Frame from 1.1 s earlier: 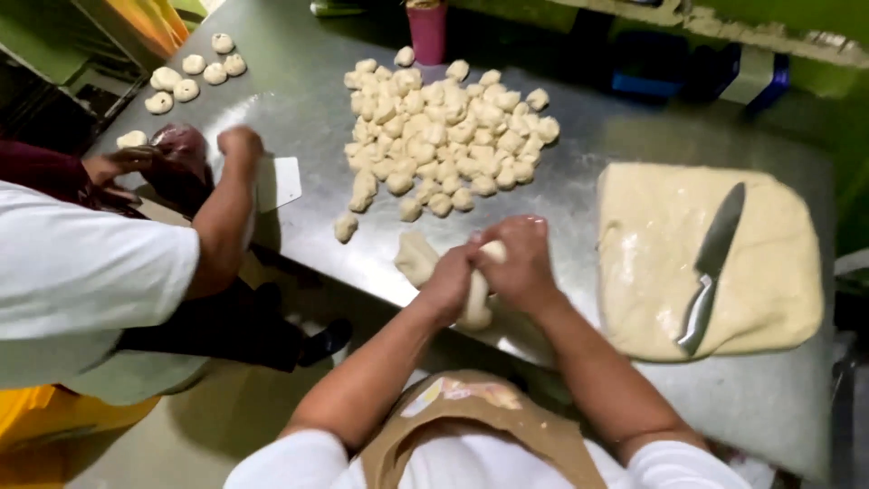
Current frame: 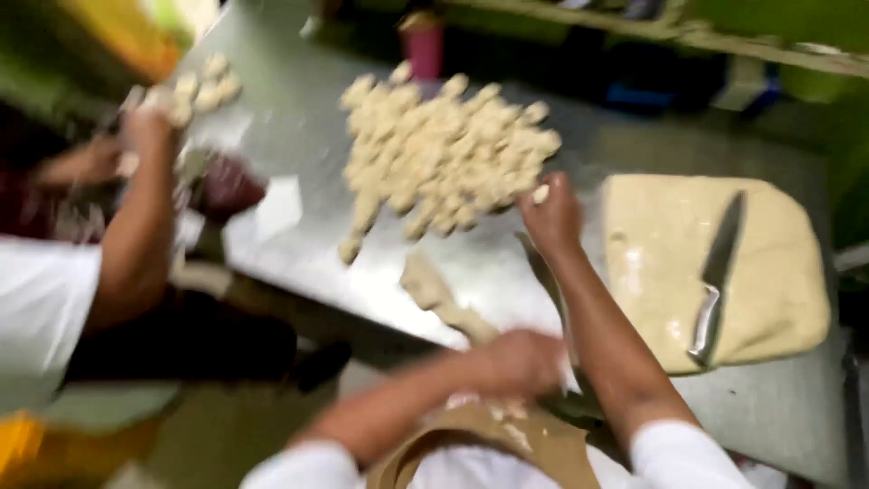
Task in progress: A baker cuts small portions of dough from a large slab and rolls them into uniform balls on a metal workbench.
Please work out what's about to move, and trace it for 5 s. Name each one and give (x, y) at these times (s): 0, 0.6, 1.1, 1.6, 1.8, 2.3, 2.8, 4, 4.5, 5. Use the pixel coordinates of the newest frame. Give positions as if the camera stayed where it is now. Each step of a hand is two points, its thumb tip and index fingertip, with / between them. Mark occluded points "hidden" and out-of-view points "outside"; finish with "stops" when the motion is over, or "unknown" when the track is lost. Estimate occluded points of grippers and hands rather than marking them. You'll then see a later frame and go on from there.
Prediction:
strip of pale dough: (455, 312) (436, 283) (422, 292) (452, 298) (460, 283) (444, 277) (433, 282) (500, 252) (452, 288) (488, 256)
left hand: (533, 325)/(542, 320) (517, 311)/(520, 312) (445, 265)/(460, 266) (537, 373)/(553, 369) (466, 247)/(470, 227) (487, 271)/(495, 273) (446, 231)/(479, 235) (506, 265)/(516, 251) (471, 238)/(483, 240) (507, 245)/(512, 236)
right hand: (499, 195)/(524, 182) (494, 229)/(511, 224) (439, 250)/(455, 260) (504, 188)/(525, 173) (490, 235)/(494, 233) (483, 220)/(493, 218) (449, 223)/(456, 238) (501, 203)/(515, 200) (471, 196)/(473, 209) (494, 182)/(511, 163)

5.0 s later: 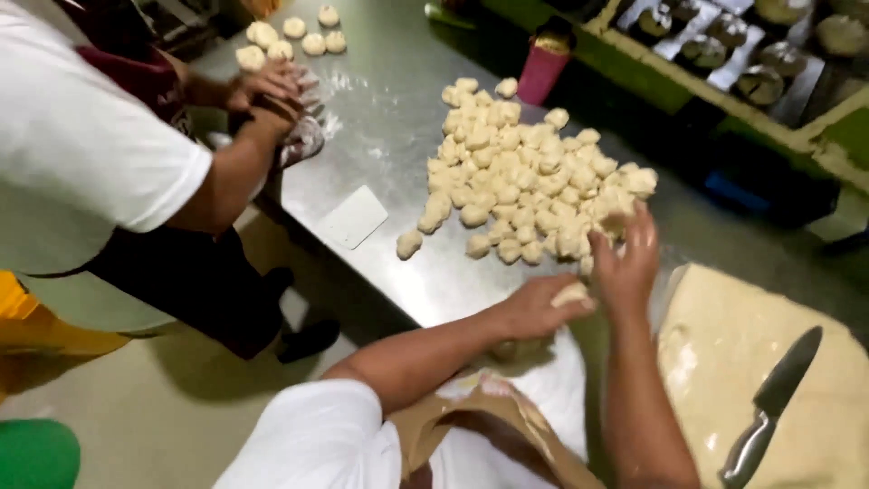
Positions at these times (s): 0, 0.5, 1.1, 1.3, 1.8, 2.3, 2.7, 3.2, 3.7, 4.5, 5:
strip of pale dough: (554, 310) (520, 327) (496, 326) (495, 285) (528, 333) (489, 356) (449, 355) (465, 318) (466, 337) (402, 368) (456, 345)
left hand: (580, 306)/(584, 298) (551, 286)/(559, 291) (520, 276)/(536, 280) (512, 264)/(533, 282) (545, 280)/(557, 281) (525, 295)/(522, 303) (455, 290)/(476, 288) (466, 334)/(470, 336) (451, 305)/(470, 300) (384, 339)/(405, 315) (448, 321)/(463, 334)
right hand: (586, 241)/(609, 228) (546, 290)/(552, 271) (535, 262)/(537, 273) (482, 297)/(504, 264) (589, 310)/(594, 295) (535, 296)/(538, 291) (472, 315)/(476, 311) (472, 277)/(483, 279) (466, 297)/(479, 302) (402, 328)/(414, 337) (429, 345)/(445, 330)

